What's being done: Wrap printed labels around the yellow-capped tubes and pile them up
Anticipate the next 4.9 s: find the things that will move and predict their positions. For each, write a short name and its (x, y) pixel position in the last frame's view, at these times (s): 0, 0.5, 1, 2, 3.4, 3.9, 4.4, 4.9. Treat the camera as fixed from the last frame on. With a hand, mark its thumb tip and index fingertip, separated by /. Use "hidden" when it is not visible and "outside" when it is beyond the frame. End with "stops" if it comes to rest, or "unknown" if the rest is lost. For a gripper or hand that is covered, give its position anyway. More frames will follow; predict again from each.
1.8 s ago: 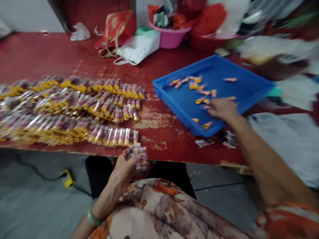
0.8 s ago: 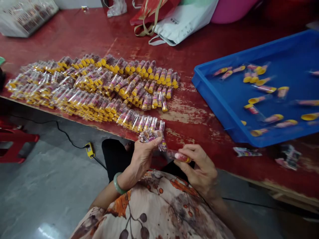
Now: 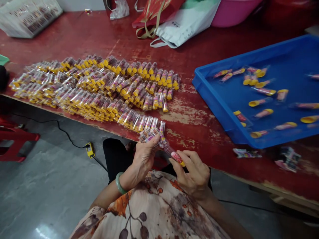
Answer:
stack of printed label sleeves: (150, 137) (151, 138) (152, 139) (150, 139) (162, 149) (162, 147) (160, 147) (146, 143)
yellow-capped pink tube: (175, 157) (176, 155) (173, 156) (173, 154) (173, 150) (173, 148) (170, 145) (163, 124)
left hand: (161, 136)/(157, 131) (161, 135)/(157, 134) (164, 140)/(159, 136) (162, 138)/(157, 136) (176, 156)/(172, 150) (175, 155)/(172, 151) (174, 153)/(172, 151) (154, 142)/(154, 141)
right hand: (173, 159)/(174, 154) (173, 158)/(177, 151) (171, 159)/(170, 158) (170, 158)/(171, 156) (181, 161)/(178, 159) (180, 162)/(176, 158) (168, 144)/(170, 135) (164, 118)/(169, 116)

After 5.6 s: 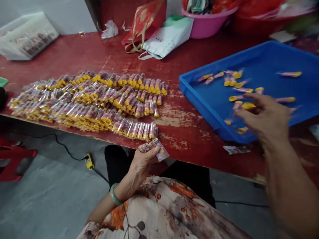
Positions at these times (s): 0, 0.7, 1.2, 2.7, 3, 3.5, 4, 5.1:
stack of printed label sleeves: (154, 149) (148, 149) (147, 148) (147, 151) (149, 152) (149, 152) (148, 153) (144, 153)
yellow-capped pink tube: (250, 106) (168, 167) (174, 159) (168, 166) (165, 167) (175, 162) (171, 163) (160, 154)
left hand: (161, 146)/(158, 144) (157, 148)/(155, 148) (152, 142)/(151, 143) (153, 145)/(152, 145) (158, 151)/(157, 150) (155, 147)/(153, 147) (156, 148)/(155, 150) (160, 155)/(158, 152)
right hand: (232, 106)/(236, 100) (160, 155)/(162, 157) (177, 161)/(178, 157) (163, 161)/(165, 156) (162, 155)/(164, 160) (176, 161)/(176, 159) (170, 167)/(174, 163) (167, 172)/(166, 165)

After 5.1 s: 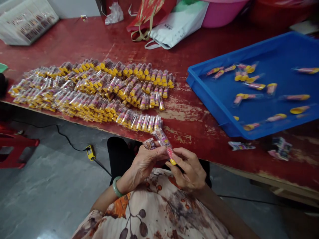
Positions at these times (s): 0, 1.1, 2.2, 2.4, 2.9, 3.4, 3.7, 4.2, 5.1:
stack of printed label sleeves: (150, 144) (156, 150) (156, 152) (156, 151) (157, 152) stops
yellow-capped pink tube: (166, 146) (170, 148) (171, 148) (171, 148) (173, 151) (174, 154) stops
left hand: (166, 147)/(163, 144) (172, 156)/(171, 156) (173, 157)/(172, 157) (172, 155)/(170, 157) (172, 159)/(172, 160) (172, 161)/(172, 161) (173, 164)/(172, 162) (174, 166)/(171, 162) (174, 166)/(173, 160)
right hand: (172, 163)/(173, 156) (178, 160)/(176, 151) (179, 163)/(177, 153) (176, 161)/(176, 152) (172, 163)/(178, 138) unknown

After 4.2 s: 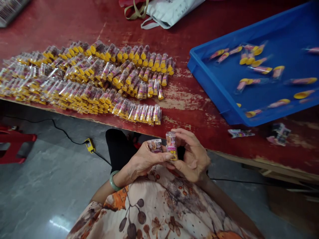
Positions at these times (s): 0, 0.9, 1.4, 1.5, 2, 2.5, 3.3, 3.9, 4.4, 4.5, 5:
stack of printed label sleeves: (155, 146) (155, 146) (154, 143) (154, 143) (153, 144) (155, 146) (155, 145) (151, 140) (152, 141) (151, 141) (134, 131)
yellow-capped pink tube: (171, 146) (171, 146) (170, 143) (170, 143) (169, 144) (172, 146) (171, 144) (166, 137) (166, 138) (165, 138) (149, 112)
left hand: (174, 156)/(170, 152) (173, 157)/(173, 150) (171, 150)/(170, 147) (171, 150)/(170, 147) (171, 152)/(170, 147) (176, 155)/(174, 149) (175, 154)/(175, 146) (167, 144)/(171, 141) (170, 148)/(171, 144) (170, 148)/(171, 144) (143, 130)/(149, 128)
right hand: (174, 158)/(177, 135) (174, 158)/(174, 137) (176, 156)/(175, 137) (175, 156)/(175, 137) (174, 157)/(172, 140) (180, 156)/(178, 149) (179, 154)/(174, 148) (185, 150)/(183, 148) (180, 152)/(180, 147) (180, 151)/(179, 144) (150, 110)/(151, 99)

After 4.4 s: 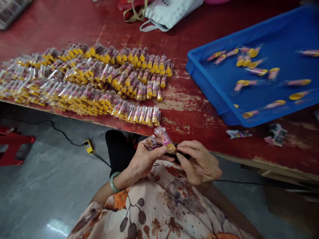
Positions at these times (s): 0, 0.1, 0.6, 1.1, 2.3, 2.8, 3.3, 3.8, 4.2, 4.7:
stack of printed label sleeves: (151, 143) (151, 143) (133, 133) (123, 142) (166, 135) (165, 130) (156, 131) (154, 131) hidden hidden
yellow-capped pink tube: (165, 140) (164, 141) (150, 114) (141, 75) stops
yellow-capped pink tube: (236, 106) (236, 106) (236, 106) (236, 106) (284, 106) (179, 126) (176, 144) (171, 142) (161, 135) (165, 137)
left hand: (169, 150)/(171, 146) (169, 150)/(171, 146) (143, 132)/(148, 130) (123, 133)/(128, 136) (170, 133)/(162, 129) (169, 130)/(166, 128) (154, 123)/(151, 130) (155, 126)/(154, 130) (159, 131)/(157, 130) (169, 142)/(167, 135)
right hand: (179, 154)/(179, 149) (179, 153)/(178, 146) (149, 113)/(151, 102) (138, 70)/(142, 71) (257, 107)/(256, 108) (172, 130)/(179, 126) (175, 148)/(176, 138) (166, 144)/(174, 137) (168, 153)/(168, 137) (177, 149)/(176, 141)

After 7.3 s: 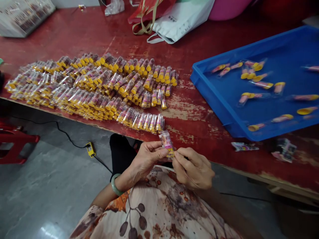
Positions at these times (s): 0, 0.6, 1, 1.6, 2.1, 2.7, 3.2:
yellow-capped pink tube: (167, 144) (161, 139) (153, 124) (163, 123) stops
small bunch of printed label sleeves: (245, 146) (245, 146) (245, 146) (245, 146) (243, 144) (224, 152) (213, 151)
left hand: (170, 151)/(173, 145) (162, 149)/(164, 139) (129, 136)/(133, 133) (132, 133)/(131, 131) (184, 144)/(179, 139) (241, 157)/(228, 156) (226, 151)/(216, 153)
right hand: (174, 156)/(173, 155) (157, 137)/(159, 128) (136, 109)/(140, 110) unknown

